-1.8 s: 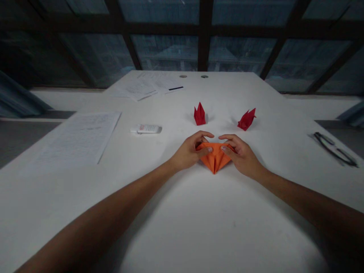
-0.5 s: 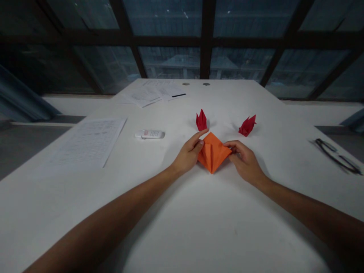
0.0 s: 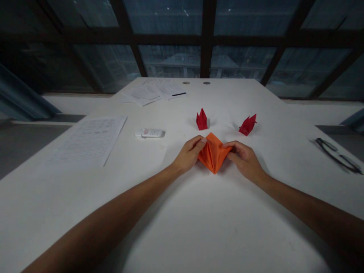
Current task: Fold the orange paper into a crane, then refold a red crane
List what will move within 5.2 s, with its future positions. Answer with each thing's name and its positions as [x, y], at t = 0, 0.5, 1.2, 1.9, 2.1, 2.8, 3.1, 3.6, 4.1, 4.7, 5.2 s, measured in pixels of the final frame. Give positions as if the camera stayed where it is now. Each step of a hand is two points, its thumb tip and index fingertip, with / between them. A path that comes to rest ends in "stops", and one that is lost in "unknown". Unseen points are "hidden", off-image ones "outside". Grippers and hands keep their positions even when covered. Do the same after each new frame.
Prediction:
orange origami paper: [214, 153] [217, 152] [215, 149] [216, 154] [217, 161] [217, 166] [214, 160] [213, 165] [212, 161] [210, 164] [209, 165]
left hand: [207, 139]/[207, 148] [214, 150]/[205, 151] [212, 148]/[206, 149] [215, 153]/[207, 147] [213, 152]/[208, 150] [209, 152]/[210, 146] [210, 147]/[204, 146] [205, 147]/[208, 144] [212, 142]/[206, 141] [206, 144]/[207, 143] [212, 153]/[211, 146]
right hand: [227, 154]/[223, 148] [229, 147]/[226, 147] [229, 146]/[226, 143] [228, 151]/[228, 147] [230, 154]/[229, 152] [224, 157]/[221, 156] [224, 156]/[221, 149] [221, 160]/[217, 156] [220, 169]/[214, 165] [216, 184]/[214, 177] [216, 177]/[215, 178]

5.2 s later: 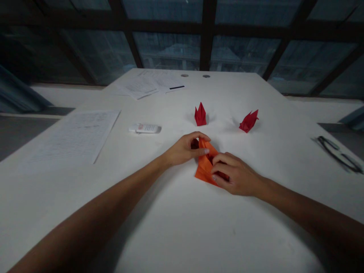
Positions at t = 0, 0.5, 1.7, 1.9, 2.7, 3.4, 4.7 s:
orange origami paper: [207, 164] [208, 166] [217, 170] [217, 168] [212, 150] [214, 152] [207, 164]
left hand: [210, 151]/[210, 143] [208, 146]/[206, 135] [215, 163]/[220, 150] [213, 162]/[213, 148] [203, 144]/[202, 139] [210, 162]/[211, 155] [207, 156]/[211, 152]
right hand: [214, 176]/[213, 177] [215, 175]/[219, 178] [227, 150]/[224, 146] [224, 150]/[223, 150] [220, 155]/[222, 157] [228, 160]/[221, 159] [214, 170]/[211, 167]

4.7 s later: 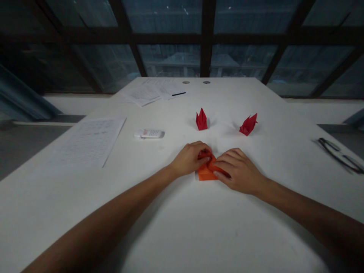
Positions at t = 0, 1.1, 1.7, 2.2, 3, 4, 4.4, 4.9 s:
orange origami paper: [209, 167] [214, 161] [211, 157] [212, 158] [215, 165] [212, 166] [211, 169] [212, 170]
left hand: [209, 159]/[212, 155] [212, 161]/[208, 166] [208, 158]/[209, 146] [208, 159]/[212, 148] [214, 168]/[212, 165] [208, 158]/[214, 145] [208, 156]/[214, 155] [205, 163]/[218, 156]
right hand: [216, 173]/[213, 170] [218, 167]/[216, 161] [218, 168]/[216, 170] [215, 176]/[210, 176] [223, 162]/[216, 162] [220, 167]/[213, 154] [216, 174]/[210, 157] [224, 168]/[216, 163]

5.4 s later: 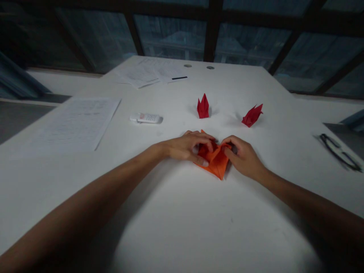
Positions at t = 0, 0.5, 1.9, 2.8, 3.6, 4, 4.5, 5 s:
orange origami paper: [214, 158] [213, 149] [208, 147] [205, 148] [213, 159] [212, 161] stops
left hand: [206, 164]/[211, 155] [210, 139]/[207, 140] [199, 148]/[213, 118] [206, 135]/[204, 123] [203, 155]/[212, 148] [204, 155]/[211, 156] [207, 157]/[208, 161] [211, 163]/[210, 160]
right hand: [226, 149]/[221, 148] [224, 148]/[226, 139] [212, 168]/[210, 160] [215, 166]/[210, 164] [217, 155]/[217, 150] [221, 158]/[218, 158] [215, 164]/[214, 165] [217, 160]/[216, 160]

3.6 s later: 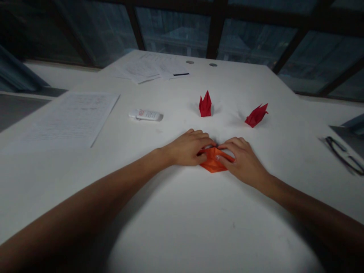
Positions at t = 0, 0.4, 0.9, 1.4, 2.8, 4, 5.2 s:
orange origami paper: [214, 159] [214, 162] [213, 163] [215, 163] [217, 157] [216, 146] [215, 150]
left hand: [204, 155]/[214, 149] [205, 155]/[212, 157] [208, 158]/[210, 162] [212, 164]/[211, 160] [212, 162]/[210, 154] [207, 152]/[215, 129] [212, 158]/[207, 153]
right hand: [219, 156]/[219, 150] [222, 158]/[219, 159] [216, 165]/[216, 166] [219, 161]/[217, 161] [222, 150]/[221, 150] [222, 151]/[223, 147] [220, 156]/[217, 150]

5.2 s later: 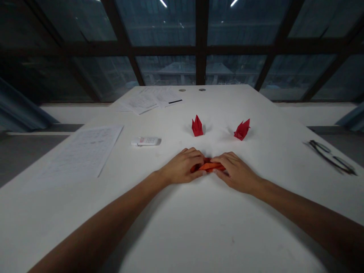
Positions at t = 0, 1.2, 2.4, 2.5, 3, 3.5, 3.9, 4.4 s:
left hand: [207, 174]/[203, 170] [210, 172]/[207, 165] [209, 171]/[209, 168] [207, 170]/[210, 166] [203, 164]/[207, 157] [199, 160]/[210, 160] [203, 162]/[209, 159] [201, 162]/[208, 159]

